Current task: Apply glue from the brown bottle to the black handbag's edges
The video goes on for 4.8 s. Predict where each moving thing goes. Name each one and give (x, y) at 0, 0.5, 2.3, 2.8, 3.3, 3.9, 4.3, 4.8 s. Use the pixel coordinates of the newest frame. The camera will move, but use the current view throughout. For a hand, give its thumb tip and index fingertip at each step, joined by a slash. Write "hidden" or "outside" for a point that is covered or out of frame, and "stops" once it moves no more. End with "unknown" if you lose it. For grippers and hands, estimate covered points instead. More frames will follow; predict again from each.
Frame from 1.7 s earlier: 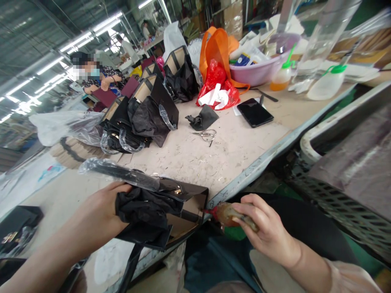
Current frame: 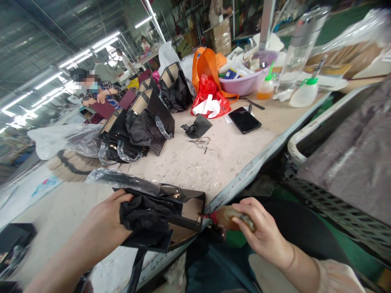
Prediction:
black handbag: (160, 216) (162, 209) hidden (171, 198) stops
brown glue bottle with red nozzle: (230, 218) (228, 210) (232, 205) (235, 206) (236, 204) (236, 197) (229, 201) (228, 198)
left hand: (137, 215)/(138, 216) (138, 208)/(139, 207) unknown
right hand: (239, 219)/(234, 210) (236, 209)/(233, 200) (240, 201)/(237, 196) (240, 203)/(238, 198) (242, 198)/(241, 193) (238, 194)/(236, 187) (238, 201)/(230, 194) (233, 197)/(229, 190)

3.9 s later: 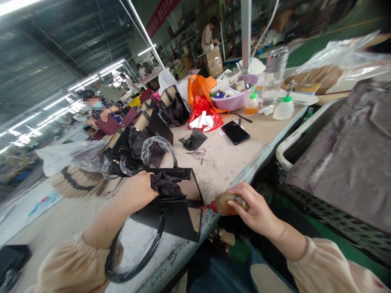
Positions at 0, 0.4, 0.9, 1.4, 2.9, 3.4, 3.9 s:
black handbag: (169, 206) (169, 206) (170, 206) (171, 205) (173, 203) (165, 217) hidden
brown glue bottle with red nozzle: (229, 204) (223, 209) (222, 205) (221, 206) (224, 199) (232, 205) (195, 257)
left hand: (159, 186)/(156, 187) (159, 187)/(157, 186) (161, 185)/(158, 187) (162, 184)/(159, 184) (167, 176)/(165, 176) (147, 193)/(151, 188) unknown
right hand: (231, 201)/(228, 194) (231, 208)/(223, 201) (227, 204)/(222, 198) (226, 202)/(222, 196) (230, 199)/(226, 192) (237, 199)/(236, 190) (199, 254)/(198, 230)

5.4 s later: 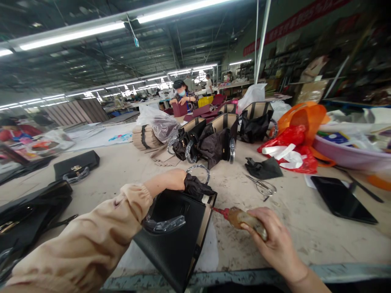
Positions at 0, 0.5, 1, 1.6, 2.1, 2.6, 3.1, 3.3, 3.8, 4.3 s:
brown glue bottle with red nozzle: (242, 221) (238, 238) (244, 222) (245, 219) (238, 238) (235, 247) (238, 241) (235, 248) (243, 218) (243, 210)
right hand: (246, 223)/(248, 215) (242, 241)/(241, 231) (246, 224)/(249, 216) (247, 219)/(251, 211) (240, 233)/(242, 224) (237, 240)/(238, 230) (239, 238)/(241, 228) (237, 241)/(238, 231) (244, 217)/(248, 209) (245, 208)/(249, 203)

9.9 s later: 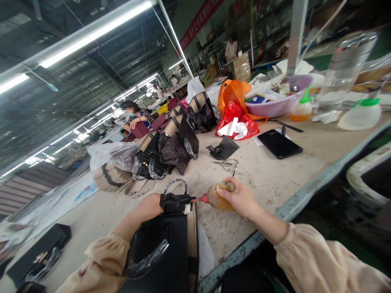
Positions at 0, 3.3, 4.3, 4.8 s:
black handbag: (162, 245) hidden (116, 257) hidden
brown glue bottle with red nozzle: (220, 196) (295, 230) hidden (256, 187)
right hand: (218, 189)/(222, 185) (305, 221)/(290, 220) unknown

